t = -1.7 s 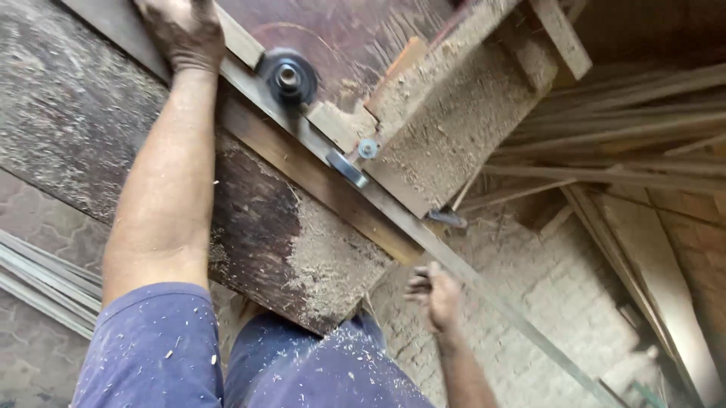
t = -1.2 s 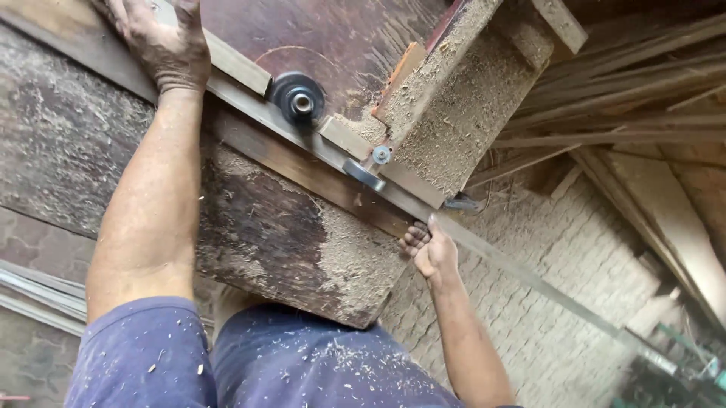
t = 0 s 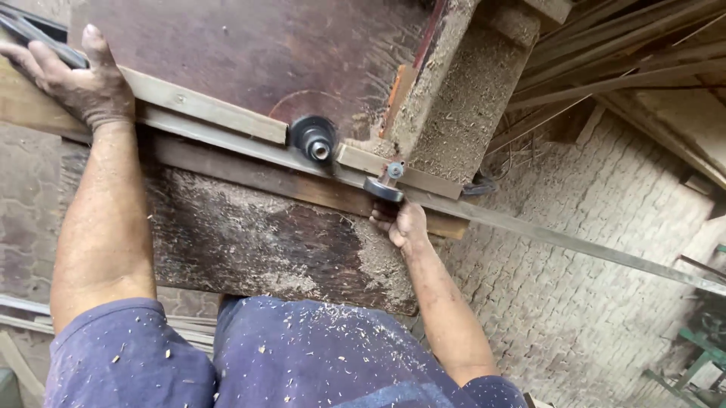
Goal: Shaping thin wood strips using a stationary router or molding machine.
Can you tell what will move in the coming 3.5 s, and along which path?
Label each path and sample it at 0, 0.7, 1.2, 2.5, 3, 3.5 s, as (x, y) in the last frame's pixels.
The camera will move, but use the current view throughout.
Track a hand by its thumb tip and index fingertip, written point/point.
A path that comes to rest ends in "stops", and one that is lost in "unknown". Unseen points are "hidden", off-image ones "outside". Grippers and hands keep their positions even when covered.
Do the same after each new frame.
long thin wood strip: (420, 199) (430, 198) (447, 207) (461, 214) (462, 211) (454, 207)
left hand: (89, 30)/(25, 30) (160, 89)/(113, 107) (197, 81)/(136, 96) unknown
right hand: (399, 192)/(386, 193) (389, 193)/(374, 189) (467, 212)/(460, 214) (455, 205)/(446, 214) (450, 201)/(442, 211) (434, 205)/(428, 197)

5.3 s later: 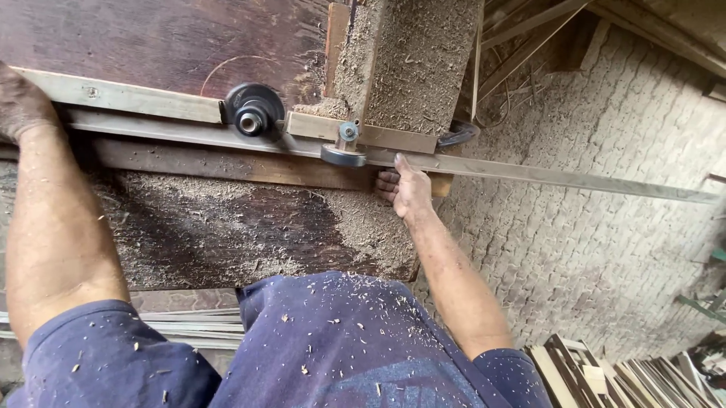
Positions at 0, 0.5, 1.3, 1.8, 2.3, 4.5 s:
long thin wood strip: (374, 158) (336, 150) (357, 148) (378, 154) (340, 152) (327, 159)
right hand: (402, 152)/(395, 164) (391, 154)/(387, 163) (400, 152)/(392, 152) (418, 158)/(410, 159) (404, 160)/(400, 165) (380, 156)/(378, 164)

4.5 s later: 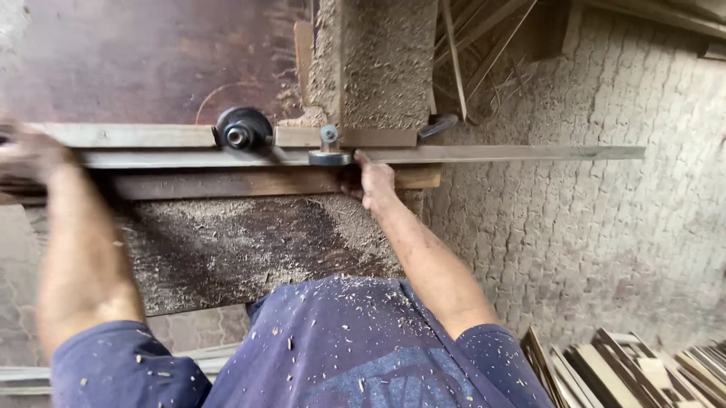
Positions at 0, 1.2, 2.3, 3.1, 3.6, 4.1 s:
long thin wood strip: (306, 156) (310, 158) (307, 151) (285, 159) (297, 159) (302, 160)
right hand: (357, 150)/(358, 160) (403, 161)/(398, 165) (369, 152)/(366, 159) (398, 162)/(392, 167) (385, 164)/(385, 167) (381, 159)/(383, 169)

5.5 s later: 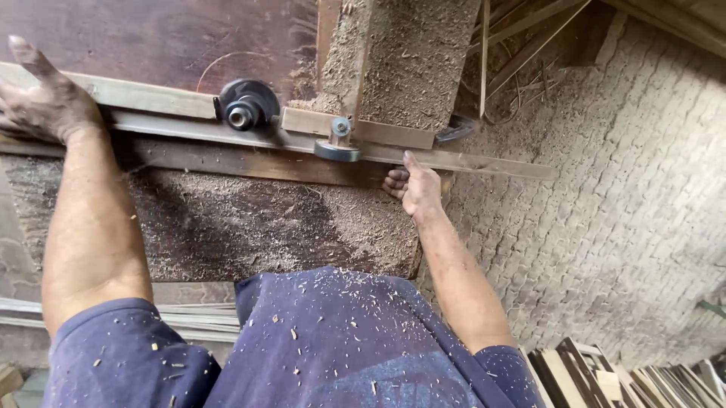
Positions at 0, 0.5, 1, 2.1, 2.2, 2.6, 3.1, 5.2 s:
long thin wood strip: (284, 139) (282, 140) (273, 141) (263, 138) (261, 137) (257, 143) (243, 144) (254, 137)
left hand: (25, 49)/outside (28, 77)/outside unknown
right hand: (409, 157)/(403, 159) (394, 148)/(393, 161) (376, 155)/(369, 153) (400, 153)/(404, 163) (400, 153)/(400, 163) (387, 157)/(383, 162) (426, 159)/(418, 166) (393, 162)/(383, 161)

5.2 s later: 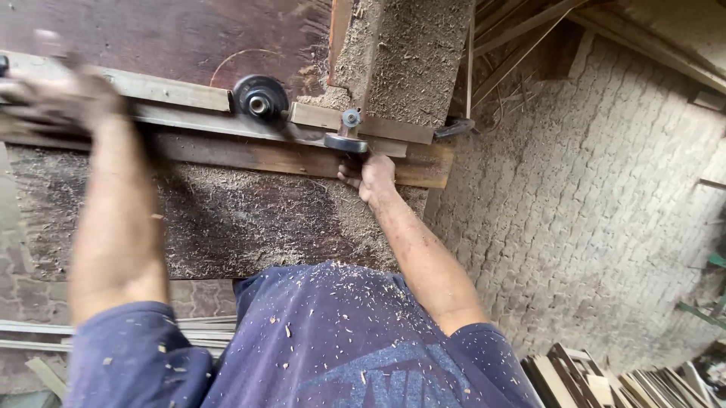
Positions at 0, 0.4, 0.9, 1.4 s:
long thin wood strip: (221, 125) (192, 126) (198, 128) (189, 136)
left hand: (54, 38)/outside (54, 51)/(34, 67) (32, 48)/outside (70, 71)/(32, 89)
right hand: (365, 154)/(355, 153) (382, 144)/(376, 159) (367, 140)/(377, 167) (368, 150)/(355, 159)

